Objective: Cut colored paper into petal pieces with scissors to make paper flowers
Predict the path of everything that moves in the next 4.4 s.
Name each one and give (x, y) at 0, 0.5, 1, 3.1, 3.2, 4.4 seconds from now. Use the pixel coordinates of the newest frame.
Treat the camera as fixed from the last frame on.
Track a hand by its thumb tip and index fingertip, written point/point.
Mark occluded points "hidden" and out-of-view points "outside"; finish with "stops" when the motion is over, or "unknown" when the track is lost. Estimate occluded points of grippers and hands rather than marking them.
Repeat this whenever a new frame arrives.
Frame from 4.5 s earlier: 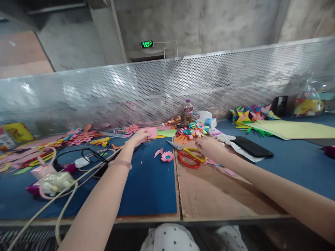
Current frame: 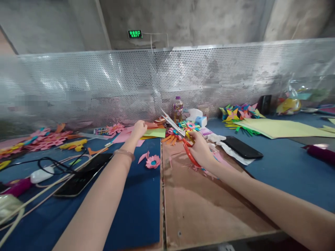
scissors with red and yellow handles: (184, 137) (188, 135) (179, 135) (189, 149) stops
pink paper sheet with protruding strip: (126, 135) (131, 134) (137, 133) hidden (150, 147) (159, 148)
right hand: (186, 144)/(186, 136) (186, 140)/(191, 140) (175, 140)/(180, 142) (189, 152)/(193, 148) stops

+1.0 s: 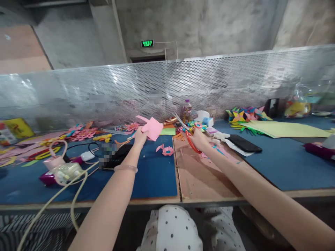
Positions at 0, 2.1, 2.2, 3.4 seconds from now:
scissors with red and yellow handles: (188, 131) (197, 143) stops
pink paper sheet with protruding strip: (153, 128) hidden (163, 140) (171, 141)
right hand: (186, 134)/(190, 135) (197, 144)/(201, 142) stops

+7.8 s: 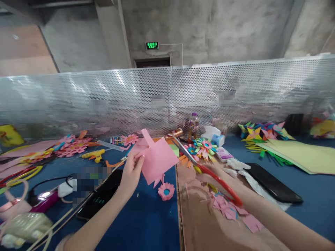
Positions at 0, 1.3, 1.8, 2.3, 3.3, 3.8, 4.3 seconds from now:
scissors with red and yellow handles: (198, 165) (205, 177) (205, 179) (204, 180) (203, 180) (203, 180) (215, 166)
pink paper sheet with protruding strip: (158, 159) (163, 163) (162, 167) (164, 167) (165, 168) (159, 163) (138, 156)
left hand: (144, 156)/(143, 154) (149, 163)/(147, 161) (155, 166)/(157, 160) (157, 168)/(159, 166) (159, 171)/(161, 168) (153, 165)/(154, 164) (141, 162)/(141, 161)
right hand: (201, 175)/(200, 177) (206, 185)/(202, 184) (205, 187)/(203, 185) (207, 188)/(203, 183) (207, 188)/(202, 183) (207, 188)/(202, 182) (211, 175)/(209, 166)

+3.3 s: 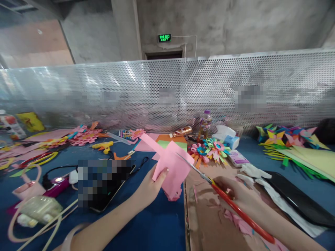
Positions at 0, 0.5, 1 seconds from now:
scissors with red and yellow handles: (213, 183) (212, 183) (228, 170)
pink paper sheet with protruding strip: (172, 167) (166, 160) (145, 151)
left hand: (167, 169)/(169, 166) (160, 162)/(161, 161) (148, 157)/(148, 157)
right hand: (219, 194)/(212, 187) (218, 194)/(212, 186) (224, 180)/(222, 170)

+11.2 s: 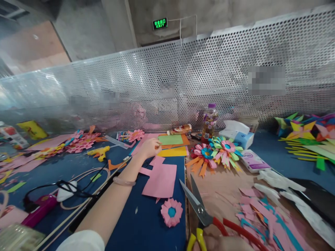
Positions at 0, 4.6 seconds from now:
light green paper sheet: (171, 140) (166, 183)
left hand: (160, 148)/(162, 149) (153, 171)/(154, 170)

